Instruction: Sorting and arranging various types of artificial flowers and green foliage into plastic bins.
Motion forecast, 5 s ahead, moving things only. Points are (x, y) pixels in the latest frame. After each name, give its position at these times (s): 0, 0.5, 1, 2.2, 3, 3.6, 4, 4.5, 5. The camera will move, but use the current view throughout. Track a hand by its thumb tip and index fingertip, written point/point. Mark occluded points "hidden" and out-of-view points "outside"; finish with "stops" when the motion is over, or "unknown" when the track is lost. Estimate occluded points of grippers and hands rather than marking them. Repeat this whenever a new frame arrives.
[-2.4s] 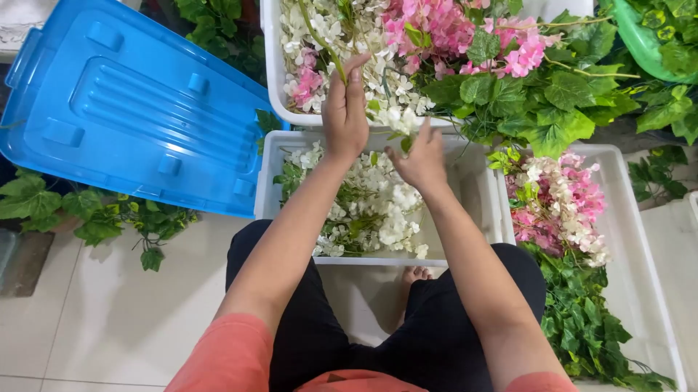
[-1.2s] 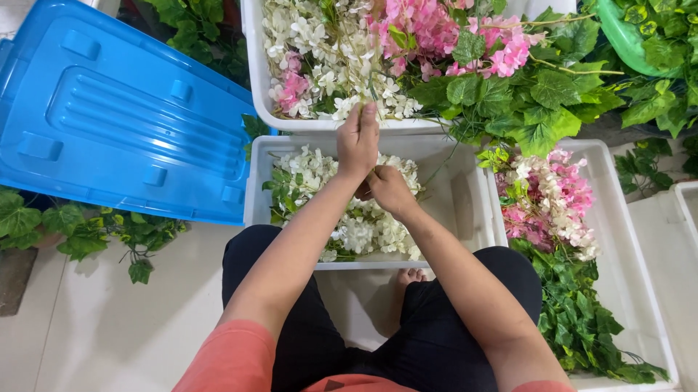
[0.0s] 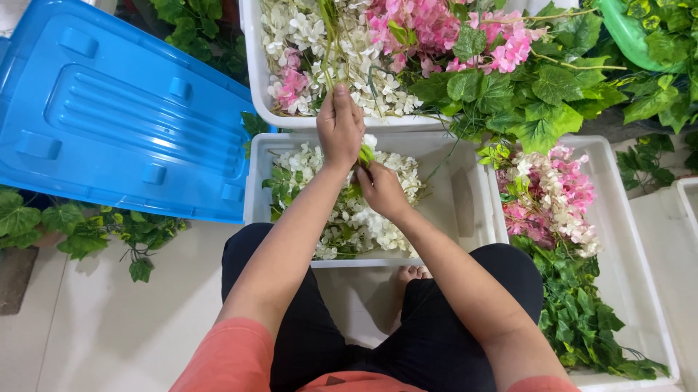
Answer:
white artificial flower sprig: (345, 98) (339, 96) (358, 91) (410, 138) (422, 176) (414, 169) (413, 168) (487, 213) (487, 213)
large-leaf green foliage bunch: (493, 85) (493, 85) (493, 85) (493, 85) (493, 85) (493, 85) (493, 85) (522, 113) (563, 102)
left hand: (336, 89)/(355, 114) (339, 87)/(355, 113) (368, 92)/(376, 119) (368, 68)/(366, 62) (373, 144)/(371, 129) (348, 155)/(345, 156) (404, 170)/(399, 165) (475, 143)/(489, 152) (504, 141)/(510, 146)
right hand: (361, 172)/(358, 179) (358, 183)/(357, 179) (378, 188)/(378, 179) (404, 165)/(437, 131) (446, 195)/(451, 191) (438, 190)/(440, 189) (420, 218)/(433, 193) (490, 161)/(466, 175) (542, 130)/(539, 127)

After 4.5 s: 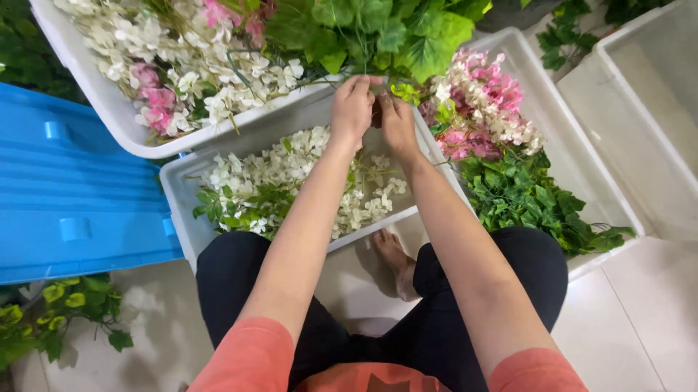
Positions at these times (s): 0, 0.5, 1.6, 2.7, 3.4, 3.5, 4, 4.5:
large-leaf green foliage bunch: (365, 27) outside outside outside (354, 12) (351, 8) (340, 13) (338, 18)
left hand: (360, 79)/(378, 82) (378, 65)/(388, 68) (299, 40)/(318, 49) (360, 71)/(364, 53) (350, 73)/(355, 66) (357, 77)/(365, 63) (368, 93)/(372, 88) (370, 103)/(375, 98)
right hand: (384, 92)/(369, 115) (411, 39)/(410, 37) (459, 20)/(449, 19) (395, 34)/(383, 27) (351, 110)/(365, 128) (369, 117)/(375, 129) (359, 62)/(355, 62) (348, 84)/(341, 80)

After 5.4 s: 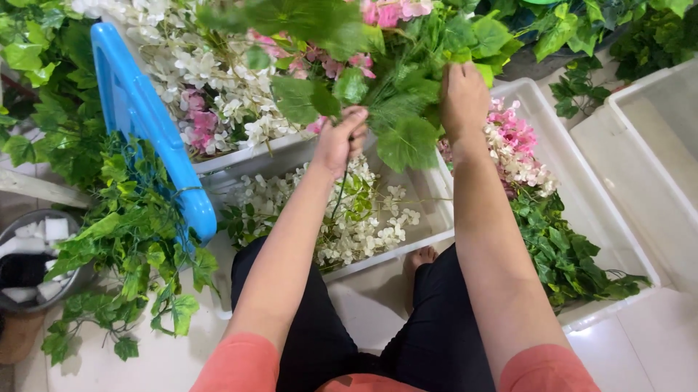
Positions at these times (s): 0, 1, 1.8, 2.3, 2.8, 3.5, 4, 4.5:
large-leaf green foliage bunch: (360, 76) (386, 79) (380, 69) (389, 65) (393, 63) (389, 61) (387, 65) (377, 55)
left hand: (360, 112)/(364, 110) (387, 131)/(387, 115) (372, 116)/(374, 122) (372, 122)/(375, 130) (373, 129)/(370, 138) (366, 125)/(367, 130) (374, 121)/(378, 126) (375, 117)/(368, 115)
right hand: (445, 69)/(449, 72) (417, 86)/(411, 68) (428, 65)/(433, 78) (423, 68)/(427, 95) (434, 69)/(452, 60) (417, 80)/(456, 63) (428, 70)/(432, 76) (393, 95)/(398, 91)

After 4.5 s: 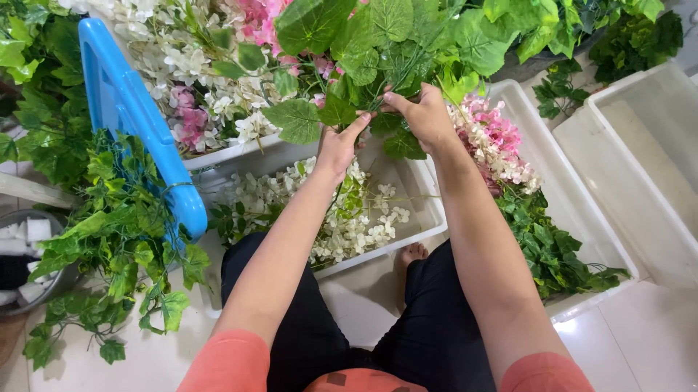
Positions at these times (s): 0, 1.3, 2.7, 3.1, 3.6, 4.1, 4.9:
large-leaf green foliage bunch: (371, 54) (363, 57) (369, 57) (371, 54) (375, 55) (400, 55) (398, 69)
left hand: (369, 117)/(362, 115) (340, 116)/(338, 117) (366, 113)/(363, 109) (364, 120)/(361, 118) (379, 110)/(371, 102) (355, 114)/(360, 111) (360, 128)/(364, 129)
right hand: (387, 94)/(392, 91) (378, 95)/(378, 101) (391, 90)/(379, 90) (387, 97)/(379, 101) (396, 83)/(385, 101) (411, 73)/(395, 72) (400, 76)/(389, 106)

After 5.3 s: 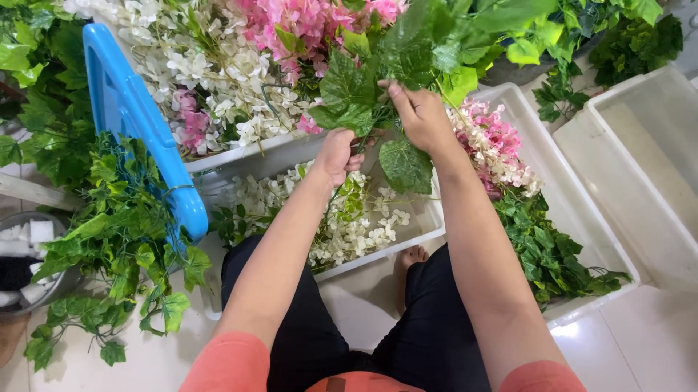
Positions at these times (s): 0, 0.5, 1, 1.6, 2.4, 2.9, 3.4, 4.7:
large-leaf green foliage bunch: (401, 76) (404, 76) (411, 77) (417, 71) (415, 77) (371, 59) (365, 59) (381, 49)
left hand: (356, 136)/(362, 136) (364, 130)/(369, 134) (369, 135)/(373, 141) (382, 129)/(369, 137) (383, 128)/(375, 142) (342, 119)/(346, 132) (353, 130)/(355, 143) (361, 116)/(355, 109)
right hand: (388, 83)/(392, 119) (383, 108)/(385, 103) (383, 113)/(376, 105) (390, 106)/(381, 94) (406, 98)/(417, 82) (395, 94)/(397, 76) (363, 105)/(351, 84) (424, 88)/(412, 79)

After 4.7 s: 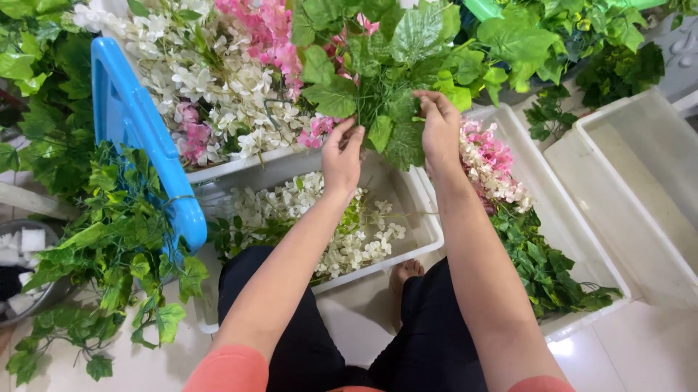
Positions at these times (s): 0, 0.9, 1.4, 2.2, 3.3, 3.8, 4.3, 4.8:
large-leaf green foliage bunch: (382, 65) (389, 69) (368, 68) (383, 63) (442, 93) (508, 105) (602, 167) (633, 218)
left hand: (362, 128)/(356, 121) (370, 141)/(374, 137) (368, 147)/(374, 148) (371, 137)/(380, 142) (389, 147)/(395, 138) (430, 167)/(418, 147) (477, 172)/(479, 157) (537, 193)/(546, 174)
right hand: (423, 103)/(411, 94) (397, 108)/(410, 97) (379, 134)/(381, 103) (388, 110)/(398, 95) (466, 117)/(456, 103) (443, 163)/(452, 117) (511, 167)/(541, 134) (565, 195)/(613, 184)

